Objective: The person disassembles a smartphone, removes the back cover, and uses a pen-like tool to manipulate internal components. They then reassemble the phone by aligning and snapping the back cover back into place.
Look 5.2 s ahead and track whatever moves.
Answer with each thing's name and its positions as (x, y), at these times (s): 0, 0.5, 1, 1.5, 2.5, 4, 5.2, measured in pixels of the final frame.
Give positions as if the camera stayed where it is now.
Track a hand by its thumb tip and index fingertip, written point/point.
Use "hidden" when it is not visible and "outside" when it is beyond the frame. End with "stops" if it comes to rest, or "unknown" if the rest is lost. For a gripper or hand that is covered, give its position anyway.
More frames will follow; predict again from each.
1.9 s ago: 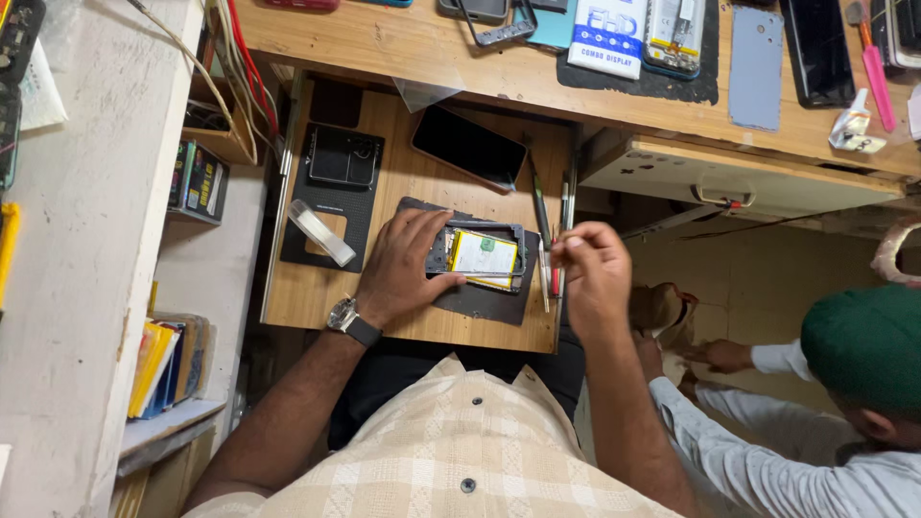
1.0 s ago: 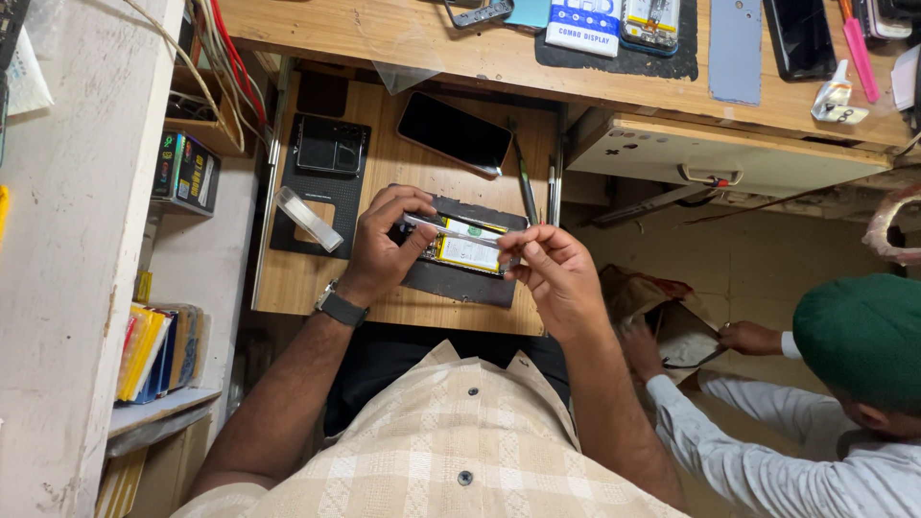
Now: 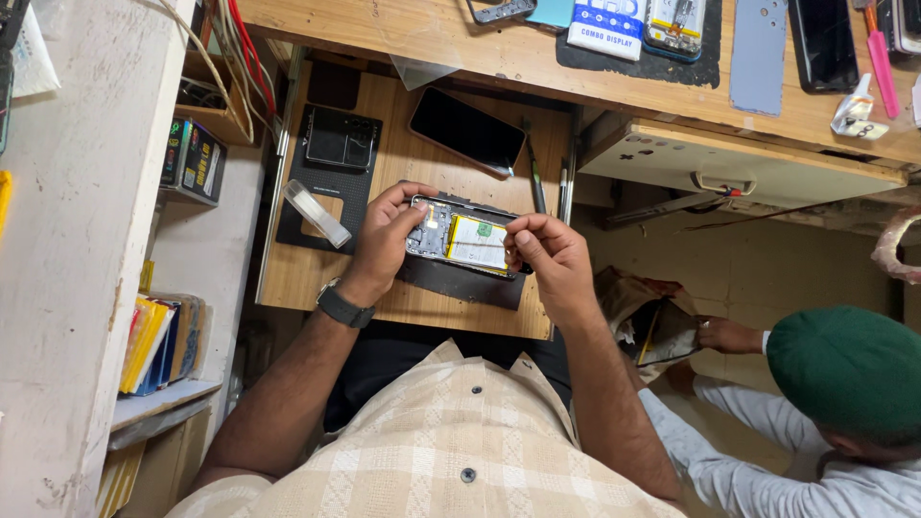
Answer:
grey phone back frame: (460, 230) (459, 231) (464, 232) (464, 232) (461, 233) (461, 252) (493, 238)
thin flex cable: (492, 245) (489, 246) (490, 238) (472, 219) hidden hidden hidden
left hand: (422, 205)/(437, 194) (421, 202)/(435, 191) (427, 206)/(441, 193) (430, 207)/(445, 194) (435, 209)/(450, 191) (441, 232)/(444, 166) (445, 224)/(445, 184)
right hand: (520, 233)/(510, 231) (512, 243)/(515, 222) (503, 233)/(501, 227) (485, 216)/(488, 205) (483, 209)/(484, 203) (476, 231)/(473, 224) (474, 240)/(474, 225)

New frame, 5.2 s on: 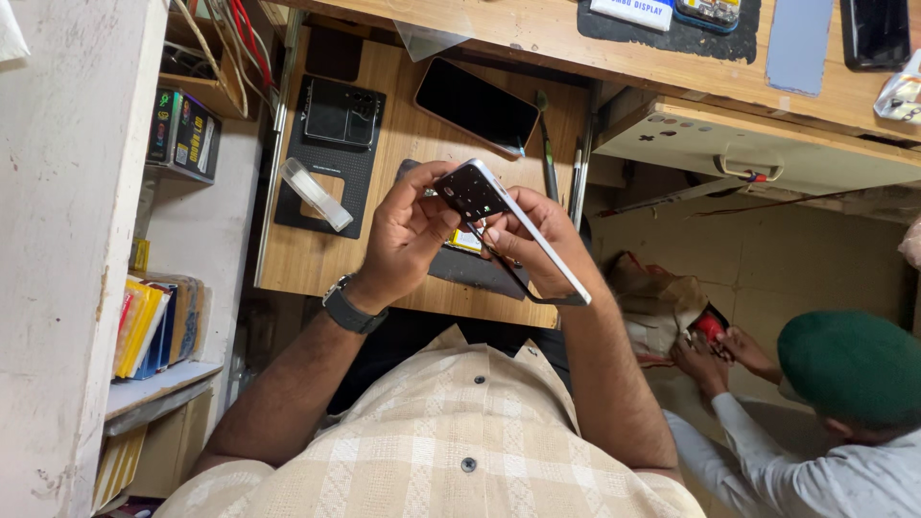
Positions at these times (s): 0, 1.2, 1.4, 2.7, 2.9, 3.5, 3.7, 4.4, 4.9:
grey phone back frame: (507, 230) (480, 188) (485, 186) (517, 267) (522, 283) (525, 304) (521, 301) (516, 296) (516, 284)
left hand: (456, 215)/(457, 171) (427, 196)/(410, 152) (430, 200)/(414, 154) (445, 270)/(441, 235) (451, 279)/(453, 247) (455, 289)/(473, 256) (453, 291)/(468, 251) (452, 286)/(470, 244) (461, 268)/(485, 220)
right hand: (486, 231)/(486, 215) (608, 194)/(523, 207) (577, 202)/(531, 210) (685, 258)/(567, 248) (578, 239)/(527, 246) (510, 276)/(496, 285) (508, 270)/(490, 283) (491, 297)/(482, 304) (490, 285)/(483, 290)

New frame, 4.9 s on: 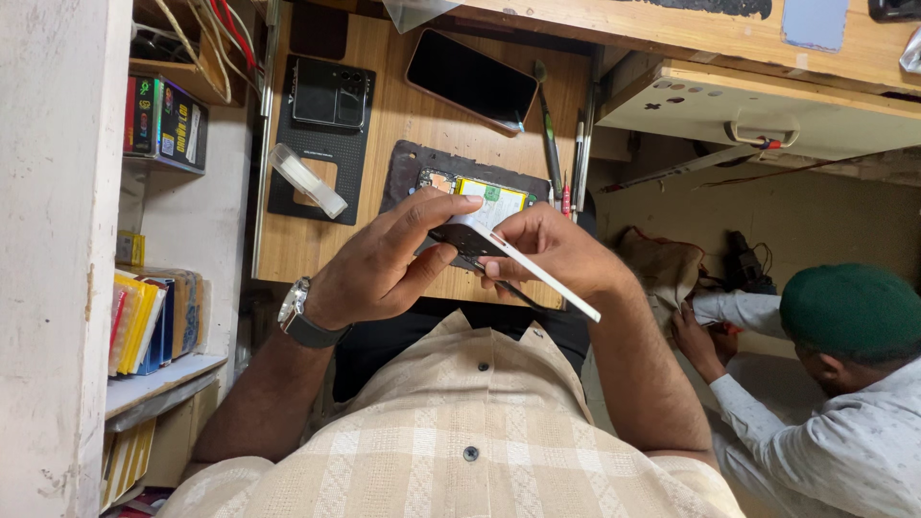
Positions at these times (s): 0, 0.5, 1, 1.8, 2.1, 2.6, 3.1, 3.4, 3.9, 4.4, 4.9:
grey phone back frame: (511, 266) (505, 259) (503, 248) (489, 230) (449, 165) (429, 130) (429, 143) stops
thin flex cable: hidden hidden hidden hidden hidden (476, 207) (476, 207) (472, 221) stops
left hand: (454, 252)/(475, 201) (450, 238)/(462, 190) (453, 232)/(465, 187) (432, 209)/(440, 167) (404, 179)/(387, 134) (433, 194)/(410, 152) (460, 224)/(446, 183) (469, 229)/(471, 214) (462, 218)/(464, 211) (453, 209)/(464, 204) (467, 245)/(477, 200)
right hand: (485, 269)/(480, 274) (486, 258)/(483, 267) (482, 251)/(476, 235) (497, 229)/(496, 218) (550, 184)/(558, 181) (500, 212)/(502, 201) (496, 208)/(501, 196) (482, 220)/(486, 198) (556, 225)/(562, 222) (543, 242)/(557, 251) (552, 179)/(555, 172)

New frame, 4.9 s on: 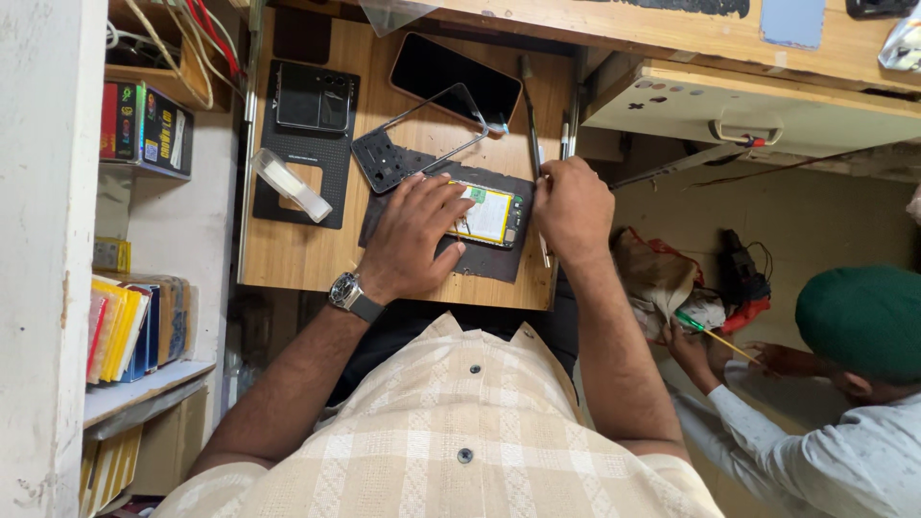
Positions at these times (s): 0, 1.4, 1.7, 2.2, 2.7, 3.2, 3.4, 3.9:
pen-like metal craft knife: (564, 147) (528, 225) (498, 275) stops
left hand: (459, 245)/(468, 200) (454, 233)/(459, 214) (452, 243)/(457, 215) (454, 258)/(452, 224) stops
right hand: (542, 178)/(544, 172) (503, 226)/(520, 200) (473, 248)/(483, 233) (473, 250)/(475, 229) (478, 253)/(474, 236) stops

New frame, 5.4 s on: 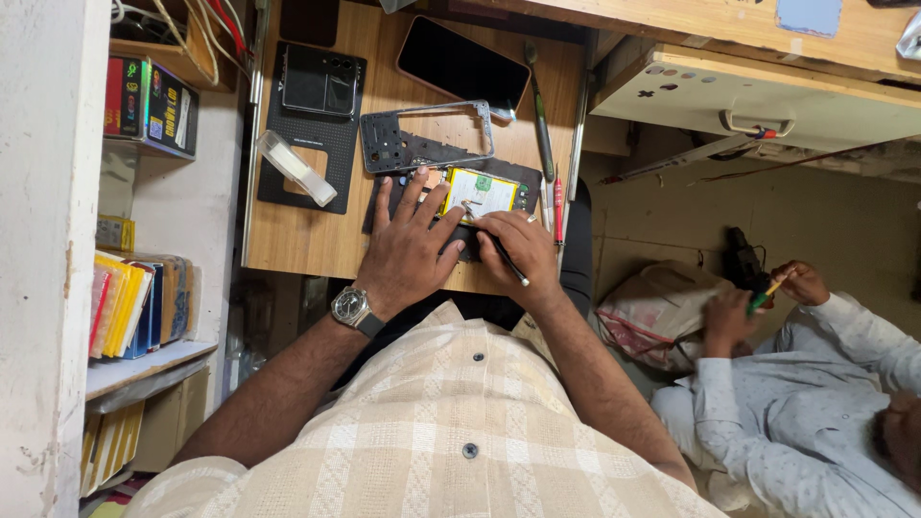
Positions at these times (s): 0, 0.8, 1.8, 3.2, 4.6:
grey phone back frame: (426, 137) (426, 137) (426, 137) (426, 137) (461, 127)
thin flex cable: (471, 209) (472, 210) (464, 210) (466, 211) (489, 202)
pen-like metal craft knife: (507, 258) (513, 257) (566, 145) (575, 148) (575, 148)
left hand: (460, 247)/(460, 211) (461, 247)/(462, 210) (456, 216)/(448, 203) (441, 206)/(438, 199) (430, 181)/(427, 120)
right hand: (482, 237)/(478, 222) (489, 236)/(483, 223) (563, 167)/(565, 118) (489, 203)/(492, 194) (506, 196)/(503, 183)

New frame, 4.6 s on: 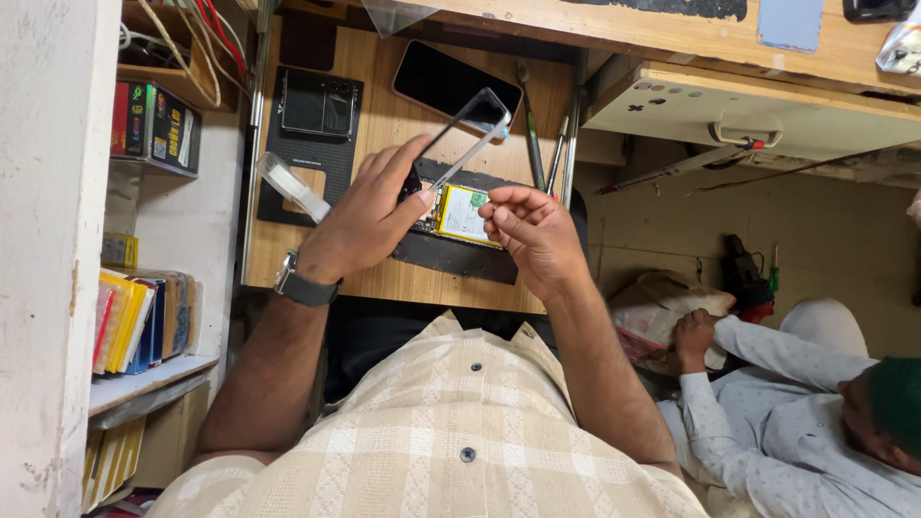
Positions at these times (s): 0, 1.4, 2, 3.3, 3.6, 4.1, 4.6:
grey phone back frame: (453, 144) (479, 235) (481, 237) (466, 229) (458, 232) (463, 232) (466, 235)
left hand: (424, 197)/(421, 138) (453, 214)/(466, 202) (456, 215)/(471, 204) (414, 235)/(449, 144) (444, 251)/(449, 141) (445, 231)/(446, 143) (447, 231)/(450, 147)
right hand: (499, 210)/(497, 197) (482, 214)/(489, 204) (479, 207)/(487, 200) (483, 207)/(480, 206) (478, 213)/(477, 206) (474, 218)/(470, 187) (487, 216)/(482, 208)

